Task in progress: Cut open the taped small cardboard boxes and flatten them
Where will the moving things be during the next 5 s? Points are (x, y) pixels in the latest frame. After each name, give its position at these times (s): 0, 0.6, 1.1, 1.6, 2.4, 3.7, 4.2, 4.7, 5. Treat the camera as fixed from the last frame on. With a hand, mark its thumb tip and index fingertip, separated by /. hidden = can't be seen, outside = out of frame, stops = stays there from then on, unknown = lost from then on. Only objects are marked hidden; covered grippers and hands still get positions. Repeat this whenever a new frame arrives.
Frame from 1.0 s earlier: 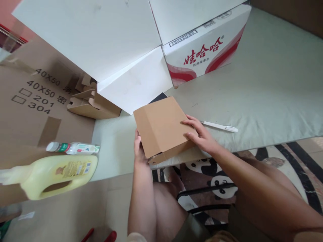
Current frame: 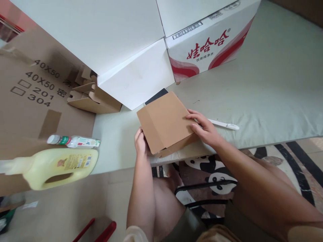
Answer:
small brown cardboard box: (167, 124) (168, 124) (165, 123) (173, 115) (172, 118) (172, 118) (167, 117) (158, 117) (160, 122)
white utility knife: (223, 124) (223, 124) (223, 124) (223, 124) (223, 124) (223, 124) (223, 124) (209, 115) (205, 117)
left hand: (147, 128)/(148, 130) (161, 149)/(155, 138) unknown
right hand: (189, 126)/(183, 119) (191, 123)/(185, 118) (191, 124)/(184, 120) (176, 140)/(175, 129) (183, 139)/(178, 132) (189, 122)/(188, 111) (192, 129)/(182, 113) (204, 121)/(204, 114) (202, 117)/(202, 117)

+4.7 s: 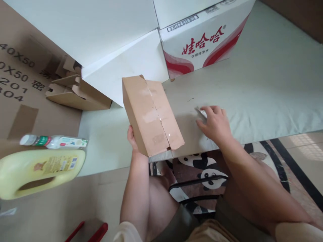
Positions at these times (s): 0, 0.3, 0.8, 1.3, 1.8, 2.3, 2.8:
small brown cardboard box: (151, 116) (154, 120) (159, 125) (160, 126) (156, 117) (147, 111) (170, 120)
white utility knife: (203, 114) (199, 116) (197, 107) (198, 114) (194, 135) (197, 114) (218, 123)
left hand: (131, 123)/(146, 119) (132, 127)/(144, 122) (137, 128)/(148, 124) (140, 130)/(150, 125) (139, 125)/(146, 119) (128, 122)/(136, 117) (139, 125)/(140, 120)
right hand: (199, 120)/(198, 113) (196, 116)/(196, 116) (199, 114)/(188, 113) (197, 120)/(187, 111) (190, 134)/(180, 131) (195, 124)/(191, 113) (190, 138)/(186, 111)

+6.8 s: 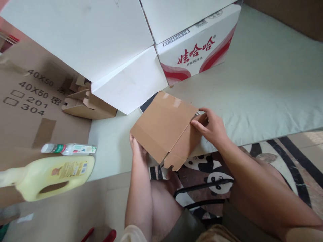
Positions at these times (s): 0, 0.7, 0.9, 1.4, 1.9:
small brown cardboard box: (167, 130) (179, 118) (178, 118) (171, 127) (172, 137)
left hand: (142, 130)/(137, 129) (156, 140)/(158, 131) (157, 142)/(158, 129) (141, 129)/(137, 122) (136, 130)/(141, 131)
right hand: (191, 121)/(196, 110) (195, 119)/(194, 116) (197, 119)/(195, 115) (194, 123)/(192, 115) (190, 122)/(187, 113)

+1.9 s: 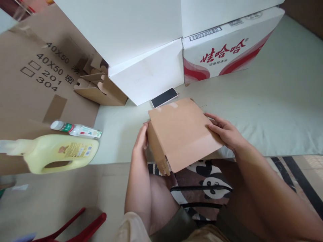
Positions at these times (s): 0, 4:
small brown cardboard box: (183, 135) outside
left hand: (148, 122)/(151, 124) (170, 127)/(172, 125)
right hand: (206, 124)/(202, 114) outside

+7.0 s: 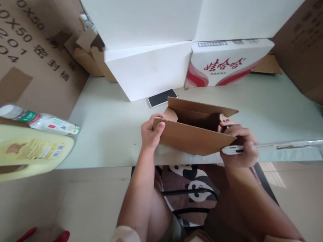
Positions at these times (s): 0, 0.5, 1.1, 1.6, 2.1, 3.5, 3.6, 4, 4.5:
small brown cardboard box: (196, 129) (199, 134) (186, 126) (192, 112) (215, 127) (202, 125) (202, 125) (204, 124) (209, 128)
white utility knife: (262, 147) (277, 134) (267, 141) (258, 144) (286, 143) (237, 146) (236, 146) (227, 147) (287, 189)
left hand: (161, 122)/(161, 127) (169, 122)/(159, 112) (153, 119)/(157, 115) (153, 116)/(157, 116) (182, 134)/(178, 140) (193, 140)/(199, 127) stops
right hand: (250, 142)/(228, 139) (247, 133)/(236, 126) (244, 135)/(231, 124) (231, 144)/(221, 118) (233, 148)/(212, 135) (220, 145)/(214, 145) (219, 146)/(211, 145) (212, 145)/(206, 150) (249, 178)/(240, 181)

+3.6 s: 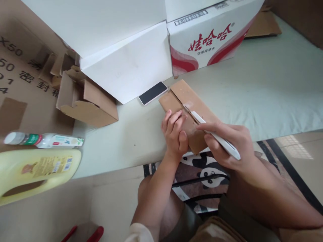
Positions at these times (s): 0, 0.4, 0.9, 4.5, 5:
small brown cardboard box: (188, 114) (189, 113) (191, 114) (175, 115) (294, 83)
white utility knife: (213, 133) (206, 136) (256, 173) hidden (215, 110)
left hand: (182, 133)/(187, 117) (182, 132)/(188, 117) (181, 132)/(187, 118) (144, 117)/(145, 116) (146, 115)/(153, 115)
right hand: (205, 134)/(197, 135) (199, 134)/(195, 140) (237, 165)/(228, 169) (224, 114)/(215, 121) outside/(317, 121)

